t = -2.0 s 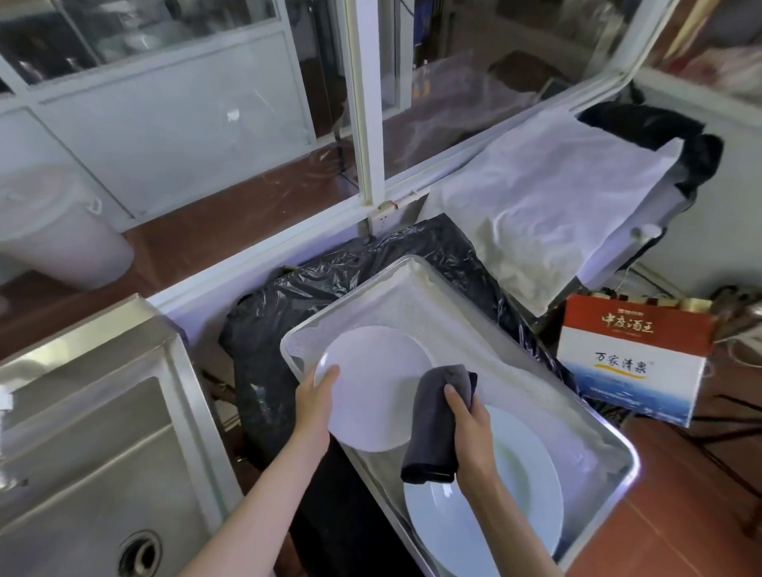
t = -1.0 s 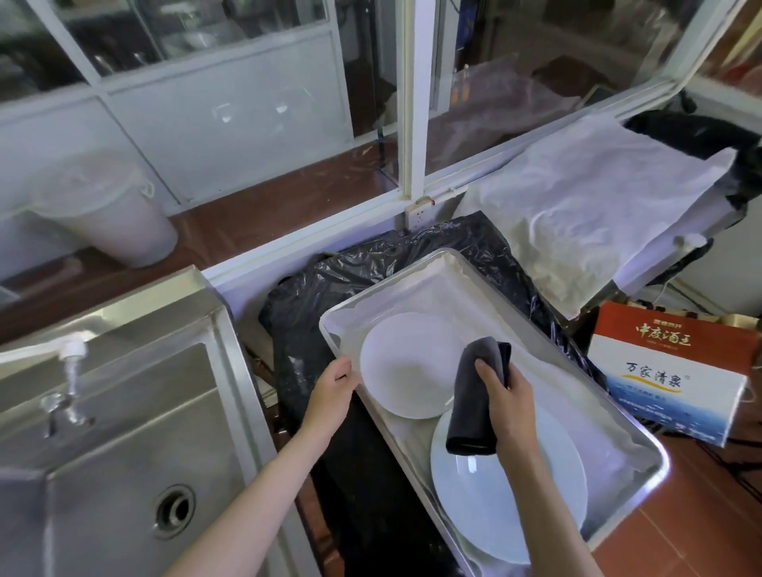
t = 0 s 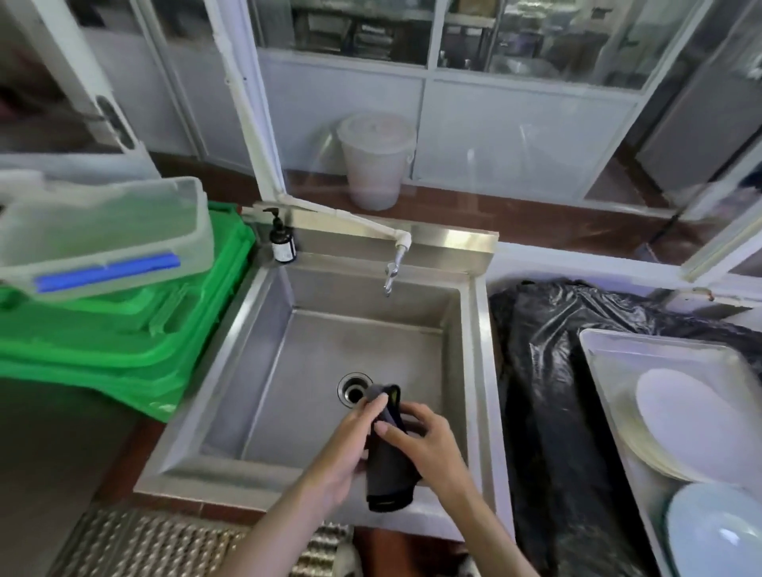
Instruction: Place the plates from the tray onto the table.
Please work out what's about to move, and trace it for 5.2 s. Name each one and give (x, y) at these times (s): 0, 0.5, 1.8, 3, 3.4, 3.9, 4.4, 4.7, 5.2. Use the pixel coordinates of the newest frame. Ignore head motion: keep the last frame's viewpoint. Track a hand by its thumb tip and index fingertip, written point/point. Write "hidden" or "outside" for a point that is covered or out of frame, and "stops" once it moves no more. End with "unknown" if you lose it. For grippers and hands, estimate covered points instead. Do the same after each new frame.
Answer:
dark gray cloth: (388, 452) (387, 443) (445, 402) (448, 399) (440, 416) (445, 417) (446, 418) (448, 416) (451, 412)
left hand: (387, 397)/(396, 399) (357, 403)/(379, 406) (449, 365)/(457, 371) (389, 354)/(402, 364) (349, 349)/(349, 362) (365, 353)/(365, 383) (443, 369)/(427, 395) (444, 370)/(442, 389) (445, 355)/(453, 378)
right hand: (374, 426)/(384, 408) (404, 407)/(403, 422) (456, 384)/(443, 375) (528, 388)/(523, 391) (542, 383)/(540, 389) (540, 381)/(535, 385) (458, 383)/(459, 376) (456, 385)/(454, 376) (447, 386)/(446, 373)

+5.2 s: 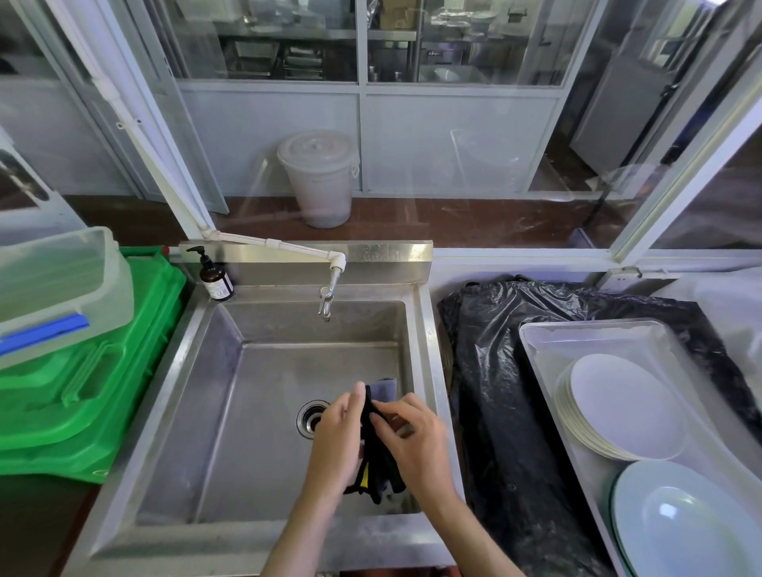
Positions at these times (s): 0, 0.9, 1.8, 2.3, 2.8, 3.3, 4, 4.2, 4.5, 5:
dark gray cloth: (376, 443) (363, 427) (366, 423) (355, 432) (400, 451) (438, 471) (446, 503) stops
left hand: (364, 384)/(378, 405) (305, 378)/(304, 373) (341, 450)/(336, 380) (361, 400)/(355, 383) (382, 406)/(366, 403) (429, 475)/(435, 443) (434, 517)/(442, 471) (436, 527)/(444, 479) (434, 529)/(442, 487) (437, 505)/(438, 475)
right hand: (371, 415)/(368, 401) (398, 402)/(397, 398) (403, 425)/(395, 384) (371, 447)/(352, 398) (419, 442)/(429, 420) (459, 475)/(453, 451) (460, 532)/(452, 475) (463, 542)/(455, 486) (462, 541)/(456, 489) (515, 501)/(515, 478)

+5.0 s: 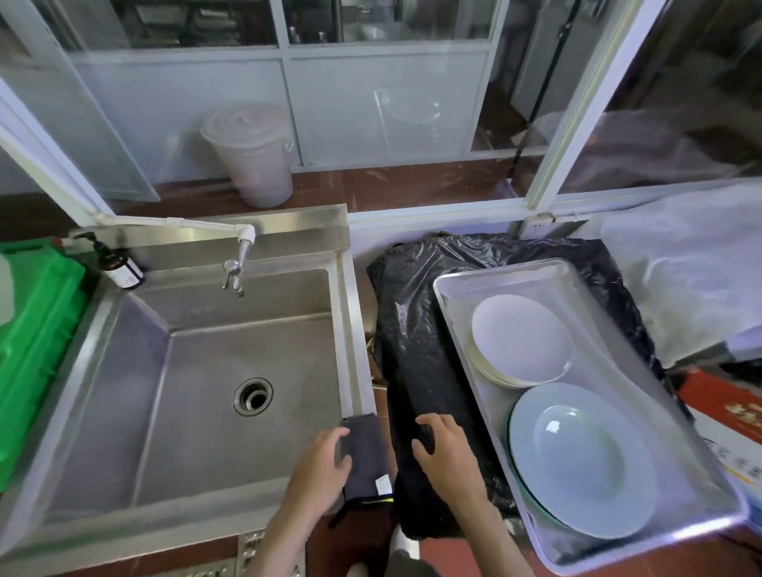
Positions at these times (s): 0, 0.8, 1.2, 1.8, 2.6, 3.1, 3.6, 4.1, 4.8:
stack of pale blue plates: (581, 459) (581, 459) (581, 459) (583, 459) (593, 459) (660, 526) outside outside hidden
left hand: (345, 454)/(348, 427) (483, 459)/(485, 436) (528, 433)/(525, 416) (543, 437)/(538, 415) (554, 438)/(541, 418) (616, 479)/(615, 451) outside outside unknown
right hand: (415, 439)/(418, 418) (572, 515)/(575, 492) (626, 482)/(629, 460) (620, 475)/(636, 460) (636, 482)/(654, 454) outside/(751, 572) outside unknown

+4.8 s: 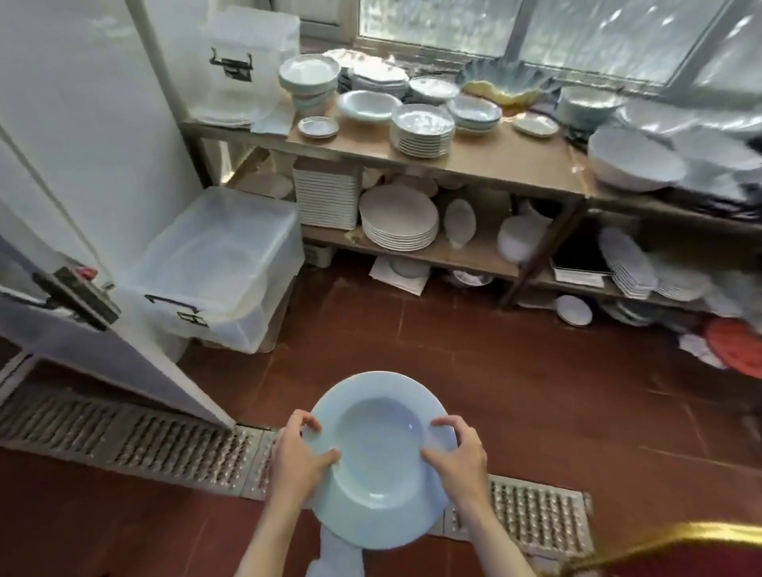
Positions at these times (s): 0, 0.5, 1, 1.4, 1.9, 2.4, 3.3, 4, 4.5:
stack of pale blue plates: (377, 459) (415, 349) (481, 268) (525, 217) (545, 189) (560, 150) (577, 134) (578, 131) (580, 126)
left hand: (338, 460)/(318, 431) (383, 351)/(372, 329) (444, 281)/(436, 262) (488, 231)/(479, 214) (511, 207)/(503, 193) (527, 171)/(520, 160) (540, 161)/(534, 152) (540, 162)/(535, 154) (536, 154)/(536, 153)
right hand: (424, 456)/(430, 427) (454, 371)/(464, 349) (503, 295)/(512, 277) (539, 247)/(549, 231) (557, 220)/(566, 207) (568, 183)/(575, 172) (577, 169)/(582, 159) (576, 166)/(579, 159) (572, 159)/(571, 157)

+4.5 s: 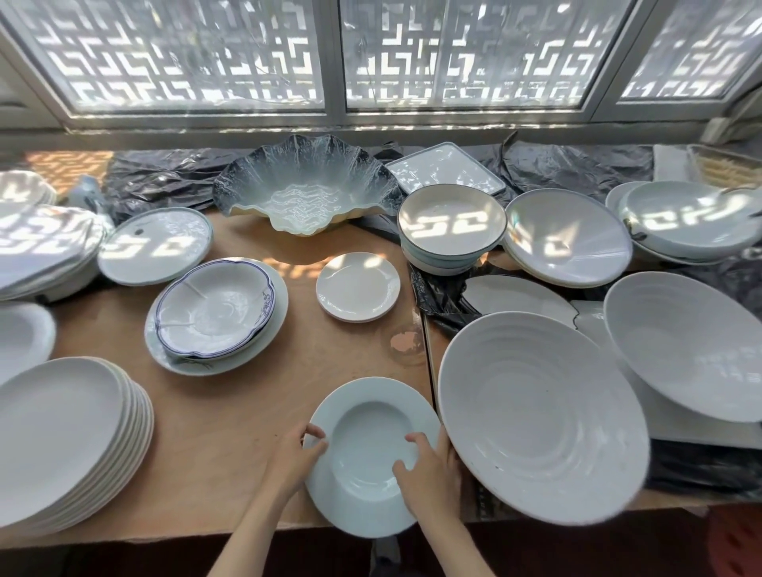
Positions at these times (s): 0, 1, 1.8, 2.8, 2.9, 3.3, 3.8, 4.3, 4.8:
stack of pale blue plates: (373, 456) (251, 569) hidden hidden hidden hidden hidden hidden hidden
left hand: (325, 445)/(323, 441) outside unknown
right hand: (399, 458)/(402, 435) outside unknown

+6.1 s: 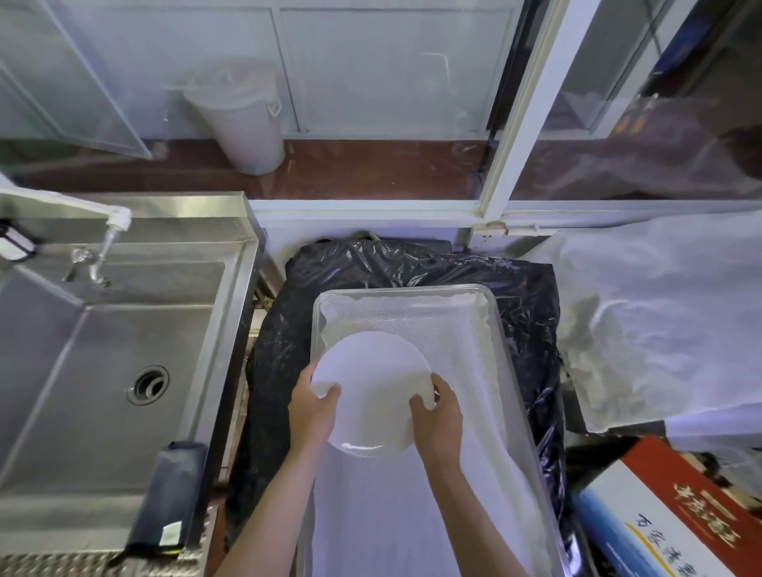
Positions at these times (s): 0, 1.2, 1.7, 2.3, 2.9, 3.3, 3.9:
white plate: (371, 390) (393, 457) outside outside hidden hidden hidden
stack of white plates: (371, 395) (393, 459) outside outside hidden hidden hidden
left hand: (337, 384)/(323, 360) (357, 427)/(346, 394) outside/(496, 559) outside unknown
right hand: (418, 401)/(425, 375) (442, 473)/(468, 448) outside outside unknown

